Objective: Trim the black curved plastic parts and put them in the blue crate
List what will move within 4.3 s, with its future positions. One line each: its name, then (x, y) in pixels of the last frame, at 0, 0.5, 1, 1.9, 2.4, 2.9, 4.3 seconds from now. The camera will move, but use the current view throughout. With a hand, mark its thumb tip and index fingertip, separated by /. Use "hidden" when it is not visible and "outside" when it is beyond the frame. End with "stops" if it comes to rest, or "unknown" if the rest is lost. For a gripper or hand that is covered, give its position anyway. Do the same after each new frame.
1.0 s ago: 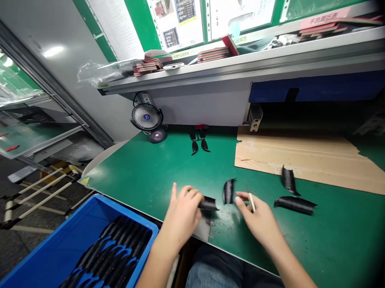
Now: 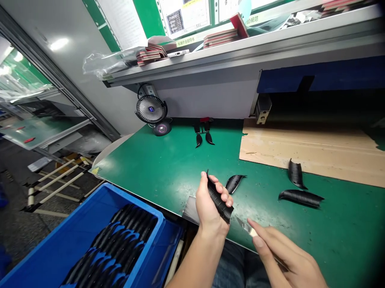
craft knife with pale handle: (253, 233) (245, 232) (244, 228) (290, 235) (317, 212) hidden hidden
black curved plastic part: (219, 200) (218, 201) (217, 201) (215, 174) (220, 175) (226, 177) (226, 177)
black curved plastic part: (301, 198) (301, 198) (301, 198) (301, 198) (292, 193) (227, 204) (232, 210)
left hand: (204, 172)/(215, 181) (203, 174)/(215, 185) (202, 175)/(215, 187) (216, 159)/(217, 165) (239, 173)/(232, 166) (206, 180)/(210, 197) (213, 186)/(215, 204)
right hand: (258, 243)/(247, 225) (249, 238)/(246, 251) (249, 235)/(242, 230) (276, 225)/(273, 232) (300, 206)/(295, 207) unknown

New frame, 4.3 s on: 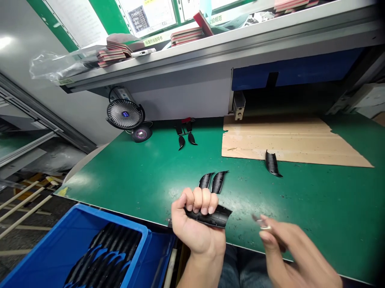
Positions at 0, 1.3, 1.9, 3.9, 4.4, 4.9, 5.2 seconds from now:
craft knife with pale handle: hidden (278, 229) (245, 236) (292, 202) (275, 213) (250, 229) (228, 244)
black curved plastic part: (205, 181) (205, 181) (205, 181) (205, 181) (202, 182) (188, 268) (170, 223)
black curved plastic part: (211, 216) (268, 190) stops
black curved plastic part: (273, 164) (208, 207) (217, 216) (266, 202) (266, 206) stops
left hand: (187, 195)/(191, 214) (224, 192)/(219, 208) (191, 190)/(197, 216) (225, 215)/(221, 205) (221, 194)/(222, 191) (181, 249)/(187, 259) (154, 205)/(157, 202)

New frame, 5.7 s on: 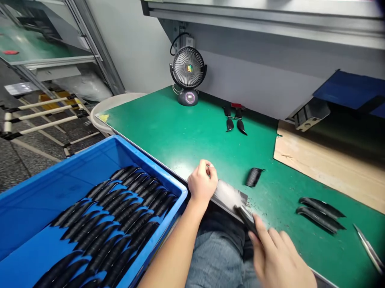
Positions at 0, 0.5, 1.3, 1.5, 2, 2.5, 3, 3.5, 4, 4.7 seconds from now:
black curved plastic part: (247, 218) (248, 214) (251, 214) (241, 190) (233, 183) (246, 205) (228, 179) (249, 205) (236, 180) (304, 204)
left hand: (208, 166)/(209, 165) (209, 167)/(210, 167) (211, 167)/(211, 167) (210, 166)/(211, 167) (211, 167)/(211, 167) (210, 167)/(211, 168) (211, 168)/(211, 168) (211, 167)/(212, 168) (211, 167)/(211, 168) (280, 183)/(278, 181)
right hand: (246, 219)/(247, 200) (247, 214)/(252, 205) (247, 212)/(249, 201) (246, 208)/(246, 198) (241, 205)/(241, 192) (241, 202)/(242, 189) (239, 200)/(239, 188) (241, 202)/(242, 189) (240, 199)/(239, 186) (303, 216)/(292, 207)

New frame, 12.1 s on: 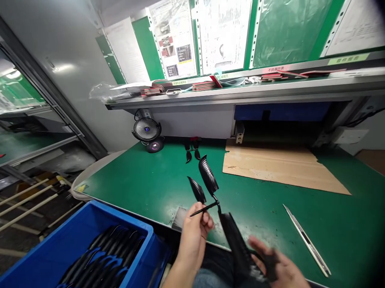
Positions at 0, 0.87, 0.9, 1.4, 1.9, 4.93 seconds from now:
craft knife with pale handle: (307, 240) (307, 240) (307, 240) (307, 240) (307, 240) (295, 210)
black curved plastic part: (238, 244) (249, 224) (248, 224) (255, 185) (260, 189) (260, 189)
black curved plastic part: (269, 264) (259, 221) (257, 222) (271, 184) stops
black curved plastic part: (197, 190) (228, 221) (222, 213) (224, 207) (216, 190) (217, 210)
black curved plastic part: (208, 175) (264, 253) (258, 258) (232, 247) (243, 241) (240, 203)
thin black plastic sprue: (209, 206) (223, 221) (223, 222) (233, 232) (231, 213) hidden
left hand: (204, 202)/(205, 210) (234, 238)/(233, 242) (238, 245)/(237, 247) (219, 220)/(222, 225) (221, 211)/(221, 210) (211, 195)/(214, 198)
right hand: (271, 257)/(256, 245) (258, 211)/(251, 213) (256, 212)/(250, 214) (253, 186)/(254, 182) (245, 237)/(228, 233) (300, 217)/(304, 220)

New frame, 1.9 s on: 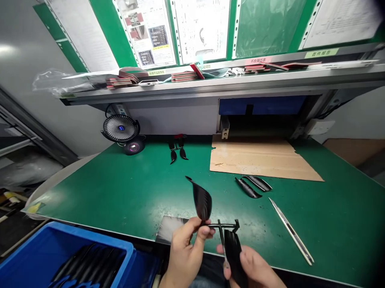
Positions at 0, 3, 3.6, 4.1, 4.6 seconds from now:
craft knife with pale handle: (291, 231) (284, 210) (226, 243) (220, 245) (221, 242)
black curved plastic part: (202, 200) (205, 222) (198, 222) stops
black curved plastic part: (235, 256) (230, 207) stops
left hand: (209, 226)/(209, 222) (198, 205)/(201, 208) (187, 200)/(193, 209) (183, 202)/(192, 214) (185, 202)/(195, 215)
right hand: (237, 253)/(219, 248) (287, 215)/(290, 216) (235, 260)/(226, 245) (230, 256)/(224, 256) (230, 253)/(225, 251)

